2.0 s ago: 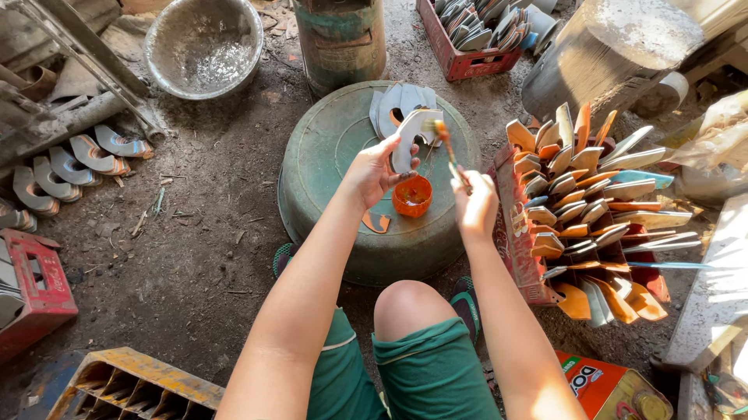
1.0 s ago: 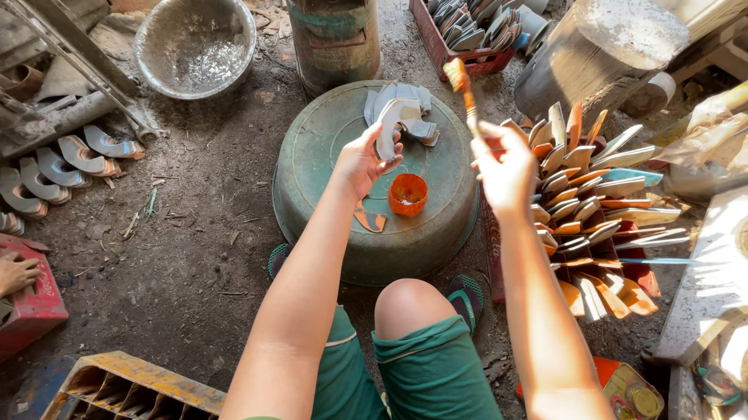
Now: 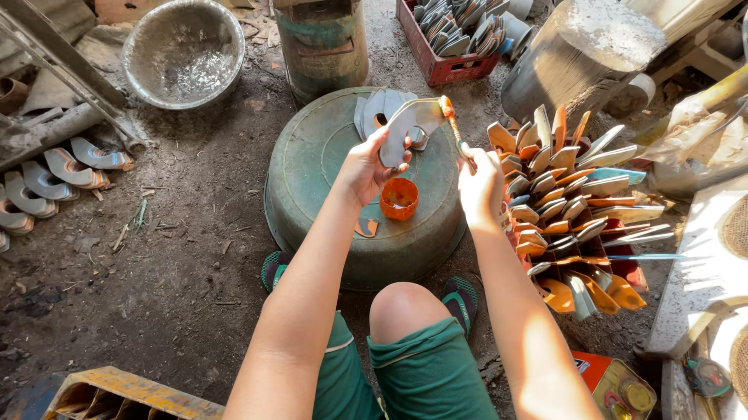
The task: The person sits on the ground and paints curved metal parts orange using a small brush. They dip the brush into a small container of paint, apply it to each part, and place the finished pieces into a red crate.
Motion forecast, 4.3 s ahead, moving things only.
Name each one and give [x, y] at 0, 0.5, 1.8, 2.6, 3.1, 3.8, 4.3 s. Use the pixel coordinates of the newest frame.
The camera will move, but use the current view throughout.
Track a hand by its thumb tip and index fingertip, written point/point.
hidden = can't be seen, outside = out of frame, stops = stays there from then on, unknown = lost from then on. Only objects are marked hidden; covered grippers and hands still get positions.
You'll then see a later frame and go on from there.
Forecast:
right hand: [465, 160]/[468, 145] [477, 159]/[477, 163] [461, 161]/[462, 149] [456, 163]/[460, 150] [465, 164]/[470, 152] stops

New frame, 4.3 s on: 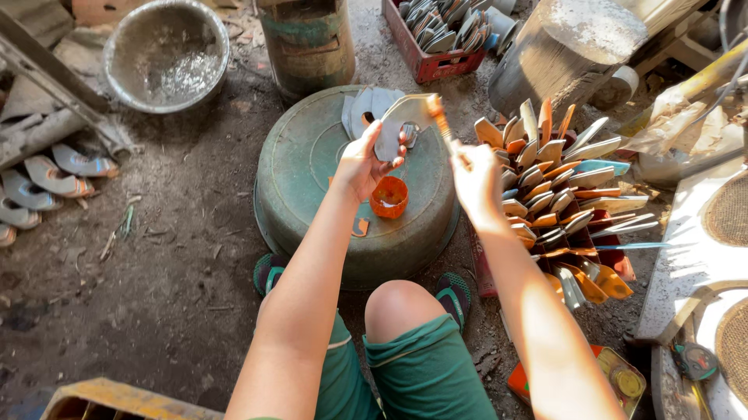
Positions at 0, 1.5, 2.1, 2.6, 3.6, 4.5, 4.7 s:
curved gray flat piece: [397, 117] [458, 118] [456, 182] [416, 145] [360, 144] [351, 149] [353, 146]
orange-stained toothbrush: [445, 131] [489, 113] [473, 141] [456, 138] [405, 183] [419, 177] [414, 184]
left hand: [375, 125]/[394, 130] [453, 187]/[400, 115] [437, 181]/[464, 156] [390, 165]/[385, 133] [361, 179]/[336, 168] [352, 184]/[327, 172] [353, 183]/[326, 171]
right hand: [454, 156]/[459, 149] [445, 146]/[465, 121] [471, 188]/[472, 138] [464, 145]/[466, 155] [425, 184]/[424, 181] [438, 200]/[438, 184] [437, 201]/[436, 190]

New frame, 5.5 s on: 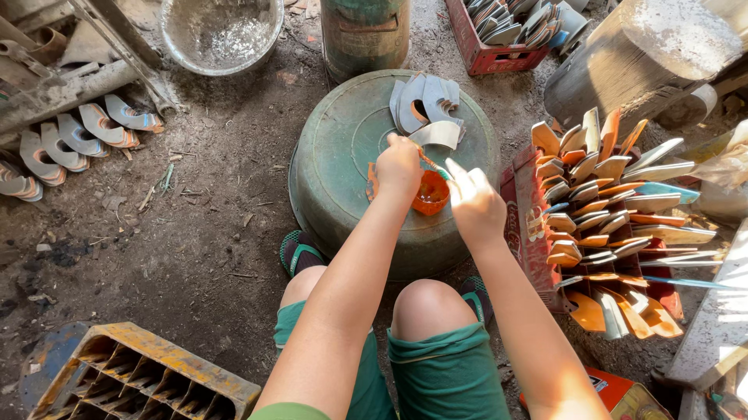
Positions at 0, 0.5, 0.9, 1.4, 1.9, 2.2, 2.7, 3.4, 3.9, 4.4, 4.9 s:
curved gray flat piece: [431, 133] [433, 134] [441, 133] [444, 131] [440, 128] [441, 123] [439, 124] [441, 123] [430, 121] [431, 122] [412, 122]
orange-stained toothbrush: [437, 167] [467, 155] [478, 151] [477, 159] [485, 158] [471, 159] [469, 152] [443, 148] [453, 149] [471, 153] [480, 157]
left hand: [420, 172]/[404, 149] [424, 167]/[410, 146] [423, 164]/[410, 140] [427, 167]/[415, 143] [426, 166]/[410, 141] [426, 162]/[410, 141] [425, 161]/[411, 142] [427, 164]/[410, 141] [424, 161]/[403, 144] [425, 162]/[404, 143] [403, 163]/[380, 138]
right hand: [452, 179]/[451, 165] [471, 176]/[472, 167] [480, 173]/[481, 165] [484, 183]/[487, 174] [496, 176]/[499, 170] [483, 184]/[482, 176] [478, 180]/[478, 168] [457, 168]/[456, 160] [464, 173]/[465, 164] [482, 173]/[484, 166] [497, 173]/[493, 166]

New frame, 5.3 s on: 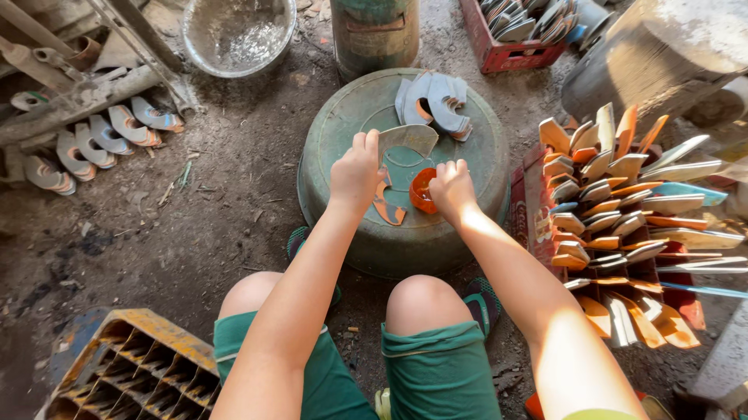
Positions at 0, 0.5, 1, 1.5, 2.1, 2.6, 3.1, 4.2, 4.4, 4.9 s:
curved gray flat piece: [403, 135] [400, 164] [420, 185] [421, 186] [419, 183] [418, 120] [427, 136] [456, 124] [463, 135] [469, 136]
orange-stained toothbrush: [428, 192] [471, 173] [457, 181] [456, 162] [449, 154] [457, 171] [448, 170] [501, 129] [517, 119] [510, 111]
left hand: [387, 173]/[375, 133] [399, 171]/[405, 182] [399, 183]/[422, 192] [398, 184]/[424, 196] [395, 180]/[421, 192] [404, 111]/[419, 131] [409, 133]/[423, 150] [438, 109]/[458, 131] [442, 120]/[459, 142] [453, 123]/[464, 142]
right hand: [442, 188]/[444, 189] [495, 178]/[490, 174] [485, 191]/[473, 179] [495, 171]/[472, 158] [484, 159]/[468, 150] [484, 167]/[479, 168] [466, 171]/[463, 171] [530, 146]/[524, 129] [534, 140]/[531, 123] [528, 134]/[524, 118]

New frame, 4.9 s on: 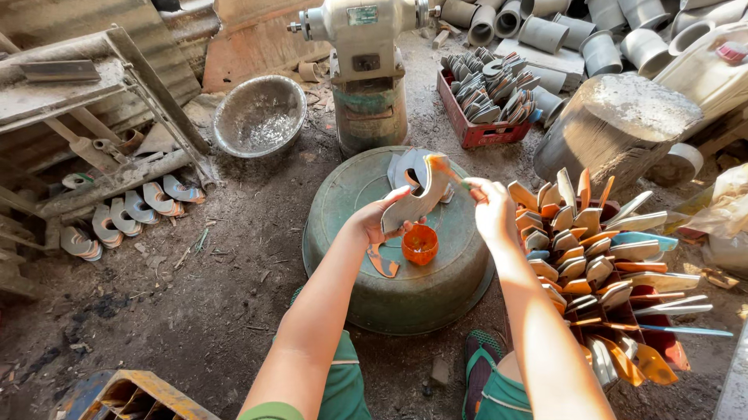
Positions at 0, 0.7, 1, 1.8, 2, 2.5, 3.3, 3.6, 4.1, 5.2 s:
curved gray flat piece: [424, 198] [416, 193] [420, 194] [418, 195] [421, 202] [421, 200] [412, 188] [384, 177] [374, 192] [460, 174]
orange-stained toothbrush: [455, 176] [457, 180] [479, 182] [474, 184] [478, 185] [476, 183] [451, 201] [442, 221] [416, 245] [437, 251]
left hand: [408, 188]/[422, 204] [396, 178]/[415, 196] [399, 180]/[416, 199] [399, 185]/[412, 205] [402, 187]/[412, 208] [403, 186]/[415, 209] [388, 176]/[408, 194] [361, 174]/[383, 188] [377, 212]/[371, 190] [465, 213]/[467, 189]
right hand: [472, 194]/[466, 181] [479, 197]/[470, 185] [492, 198]/[485, 186] [498, 198]/[490, 187] [498, 199]/[491, 187] [493, 200]/[487, 187] [473, 212]/[462, 200] [463, 231]/[453, 224] [424, 241]/[428, 238] [476, 239]/[471, 227]

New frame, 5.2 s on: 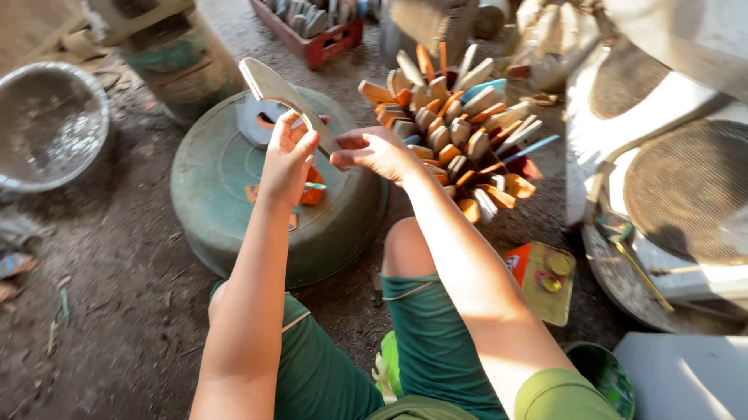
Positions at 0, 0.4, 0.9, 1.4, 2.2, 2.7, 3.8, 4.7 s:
curved gray flat piece: [290, 100] [392, 108] [476, 126] [562, 163] [513, 181] [520, 179] stops
left hand: [312, 138]/[307, 114] [398, 151]/[388, 115] [473, 164]/[411, 99] [519, 180]/[519, 155] [498, 173]/[492, 153] stops
right hand: [335, 159]/[329, 151] [389, 172]/[384, 156] [454, 174]/[459, 164] [571, 199]/[593, 193] [532, 184]/[537, 176] [551, 186]/[547, 171] [560, 182]/[544, 154] [542, 188]/[566, 176]

